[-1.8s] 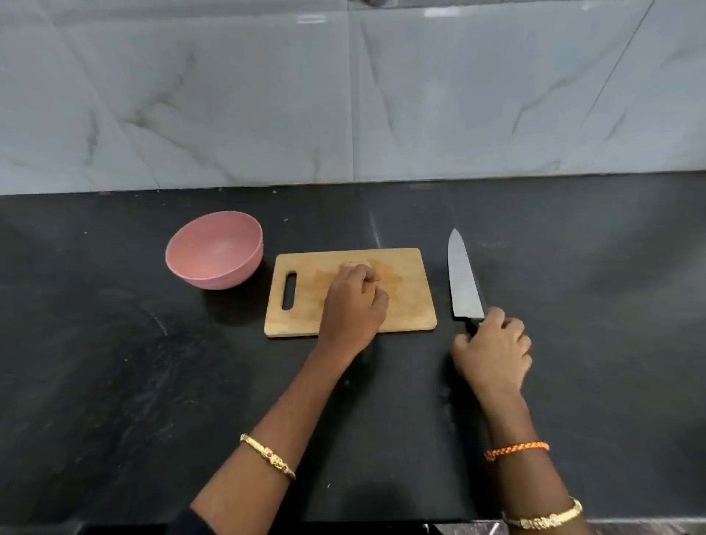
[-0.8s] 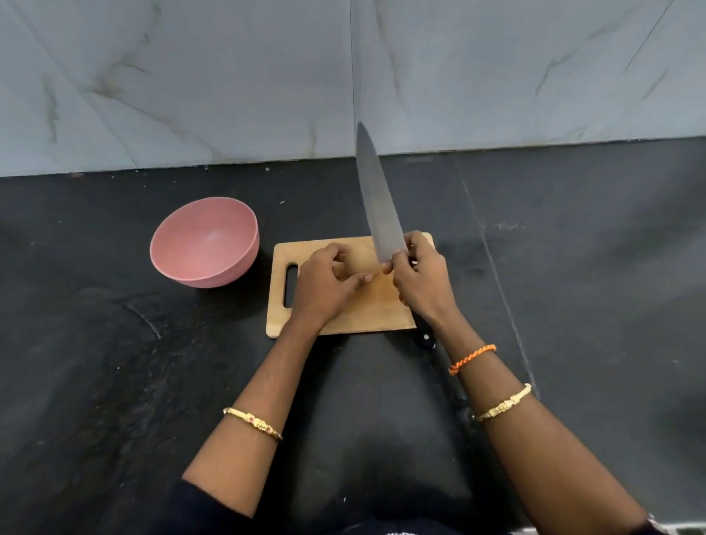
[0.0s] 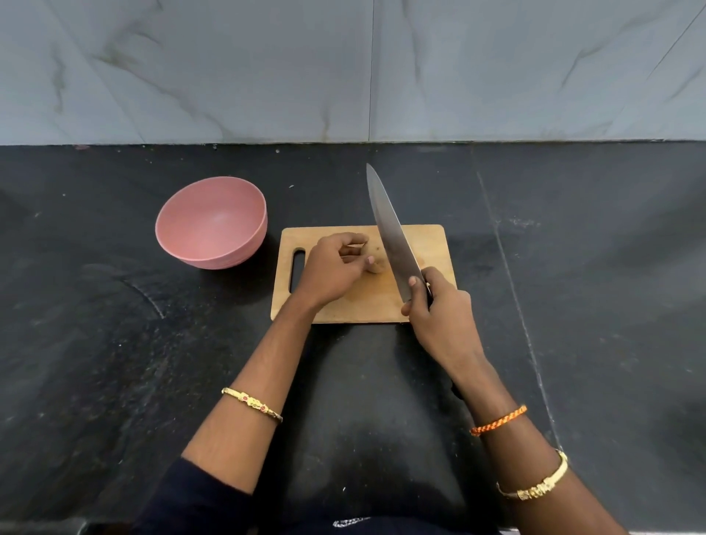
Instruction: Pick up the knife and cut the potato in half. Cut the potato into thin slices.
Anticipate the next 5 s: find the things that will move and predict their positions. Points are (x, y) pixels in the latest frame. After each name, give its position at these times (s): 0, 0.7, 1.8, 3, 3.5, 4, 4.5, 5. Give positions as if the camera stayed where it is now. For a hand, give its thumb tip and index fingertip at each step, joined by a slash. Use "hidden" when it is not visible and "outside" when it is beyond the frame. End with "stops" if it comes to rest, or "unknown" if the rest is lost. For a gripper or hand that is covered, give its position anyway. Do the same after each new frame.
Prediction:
chef's knife with black handle: (406, 270) (398, 271) (396, 261) (410, 290) (430, 239) (405, 238) (322, 214) (374, 216)
brown-skinned potato: (372, 257) (366, 256) (377, 252) (370, 251) (358, 257) (334, 260) (325, 274) (343, 275)
potato half with yellow face: hidden hidden hidden hidden (413, 262) (391, 259) (324, 239) (329, 236)
left hand: (372, 258)/(367, 235) (381, 263)/(366, 246) (384, 256)/(367, 233) (379, 264)/(368, 230) (369, 273)/(346, 240) (347, 274)/(328, 241) (350, 285)/(320, 259) (366, 283)/(343, 263)
right hand: (414, 275)/(409, 285) (406, 282)/(400, 285) (401, 286)/(400, 279) (410, 301)/(413, 305) (392, 262)/(429, 246) (380, 259)/(402, 232) (316, 248)/(317, 214) (378, 214)/(376, 217)

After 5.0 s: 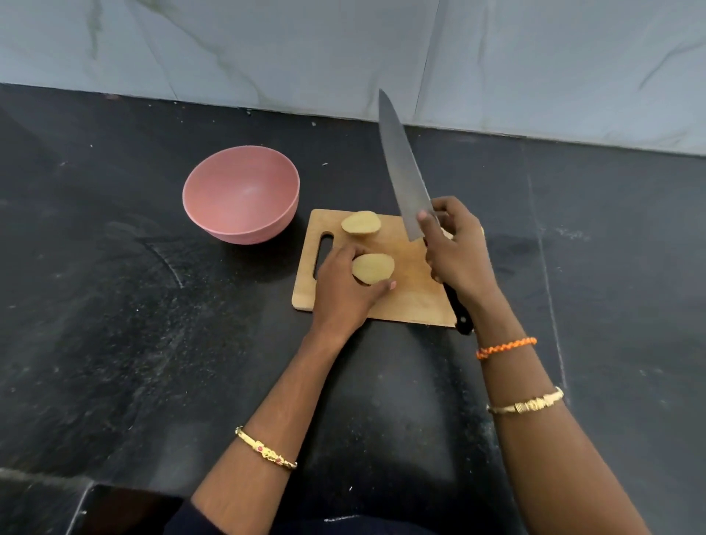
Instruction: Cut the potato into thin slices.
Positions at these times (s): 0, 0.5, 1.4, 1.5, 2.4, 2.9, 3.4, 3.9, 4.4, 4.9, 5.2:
chef's knife with black handle: (416, 210) (460, 278) (472, 290) (475, 289) (459, 280) (451, 306) (457, 280) (447, 285) (475, 286) (452, 274) (452, 271)
brown-skinned potato: (373, 268) (410, 270) (418, 265) stops
left hand: (397, 280)/(374, 255) (422, 286)/(410, 260) (429, 274)/(420, 242) (426, 272)/(420, 240) (427, 271)/(417, 239) stops
right hand: (421, 208)/(418, 210) (472, 274)/(459, 287) (486, 290)/(476, 309) (490, 289)/(478, 305) (464, 274)/(455, 294) (453, 316)/(454, 331) (460, 278)/(458, 299) (451, 288)/(447, 299) (481, 289)/(479, 320) (457, 272)/(450, 285) (457, 270)/(452, 284)

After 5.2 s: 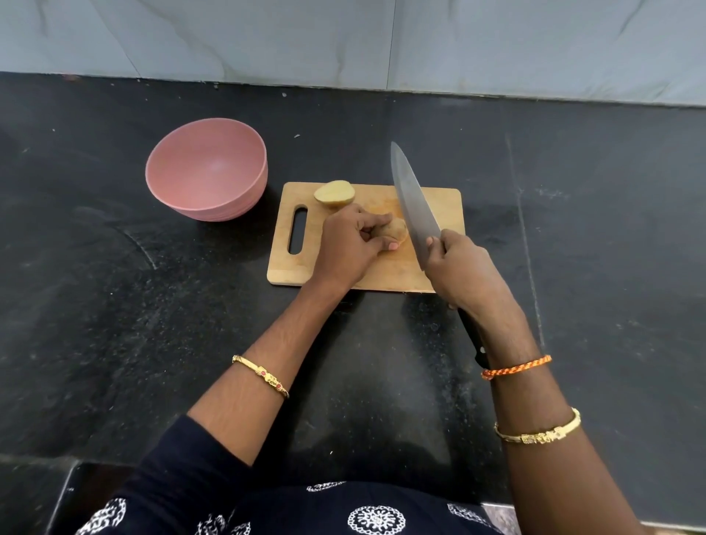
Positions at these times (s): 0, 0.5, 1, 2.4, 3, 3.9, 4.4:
chef's knife with black handle: (425, 235) (415, 263) (431, 245) (419, 234) (417, 283) (412, 233) (409, 273)
left hand: (399, 240)/(386, 208) (396, 238)/(384, 208) (399, 243)/(388, 211) (390, 237)/(386, 209) stops
right hand: (429, 233)/(426, 249) (416, 268)/(415, 283) (437, 243)/(435, 270) (424, 234)/(423, 240) (421, 288)/(423, 306) (412, 251)/(414, 250) (408, 293)/(411, 294)

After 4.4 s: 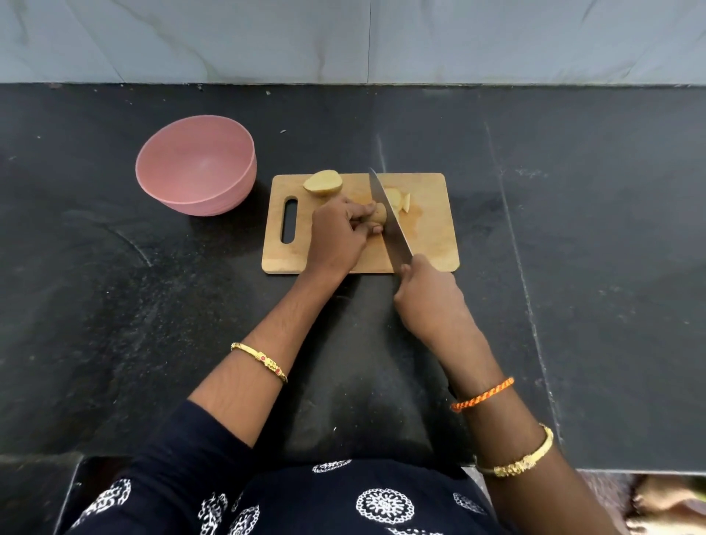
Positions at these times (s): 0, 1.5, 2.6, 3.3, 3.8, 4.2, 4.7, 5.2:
chef's knife with black handle: (399, 254) (401, 225) (400, 226) (397, 221) (397, 251) (397, 228) (393, 223) (383, 226)
right hand: (399, 273)/(402, 274) (399, 237)/(401, 239) (403, 233)/(403, 243) (399, 232)/(401, 240) (402, 269)/(406, 276) (399, 236)/(401, 249) (395, 233)/(396, 244) (385, 244)/(387, 246)

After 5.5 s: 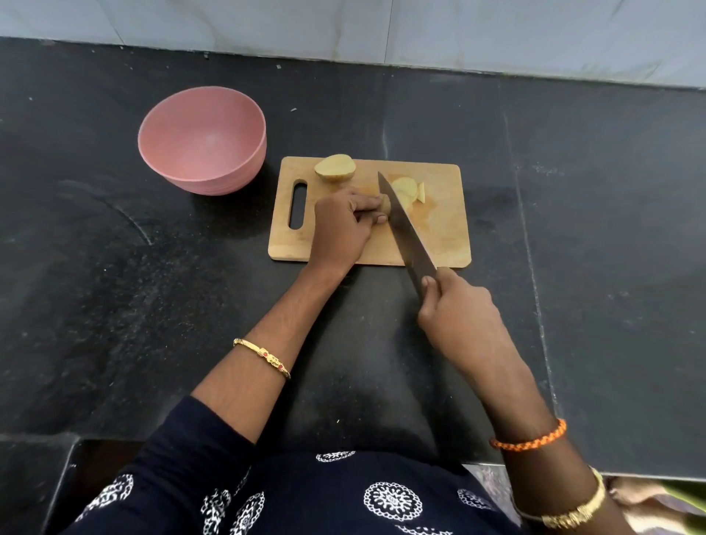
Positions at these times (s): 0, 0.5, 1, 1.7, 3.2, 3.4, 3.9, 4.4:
chef's knife with black handle: (420, 266) (410, 222) (400, 212) (423, 255) (403, 229) (407, 228) (402, 234) (406, 228)
brown-skinned potato: (382, 206) (381, 206) (381, 208) (380, 206) (364, 206) stops
left hand: (379, 209)/(378, 193) (382, 211)/(377, 194) (380, 210)/(378, 193) (380, 211)/(376, 191) (374, 214)/(366, 195) (376, 214)/(364, 199) stops
right hand: (424, 274)/(429, 294) (410, 230)/(408, 240) (400, 223)/(401, 229) (428, 264)/(430, 286) (406, 236)/(404, 252) (412, 235)/(413, 250) (405, 242)/(404, 255) (409, 235)/(406, 247)

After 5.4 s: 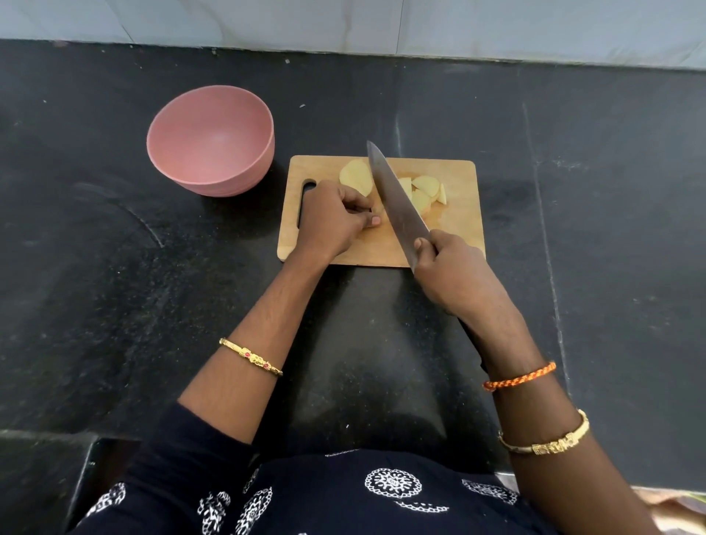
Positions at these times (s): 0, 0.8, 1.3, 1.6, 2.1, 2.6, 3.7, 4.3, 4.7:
chef's knife with black handle: (411, 229) (413, 229) (400, 229) (396, 222) (405, 257) (440, 236) (427, 258) (428, 269) (423, 257)
brown-skinned potato: (374, 208) (374, 209) (374, 211) (372, 210) (373, 210) (382, 213) (389, 231) stops
potato half with yellow face: (356, 176) (356, 176) (356, 176) (356, 176) (356, 176) (375, 173) (362, 180) stops
left hand: (381, 213)/(371, 198) (380, 215)/(371, 199) (377, 214)/(371, 198) (375, 211)/(371, 196) (372, 209)/(373, 199) (368, 206)/(394, 198) (395, 233)/(386, 215) (385, 230)/(382, 212) (384, 229)/(383, 214)
right hand: (415, 237)/(410, 246) (417, 235)/(413, 252) (405, 236)/(404, 251) (395, 233)/(393, 237) (410, 264)/(413, 283) (448, 241)/(457, 275) (435, 264)/(440, 296) (434, 274)/(436, 304) (430, 263)/(433, 292)

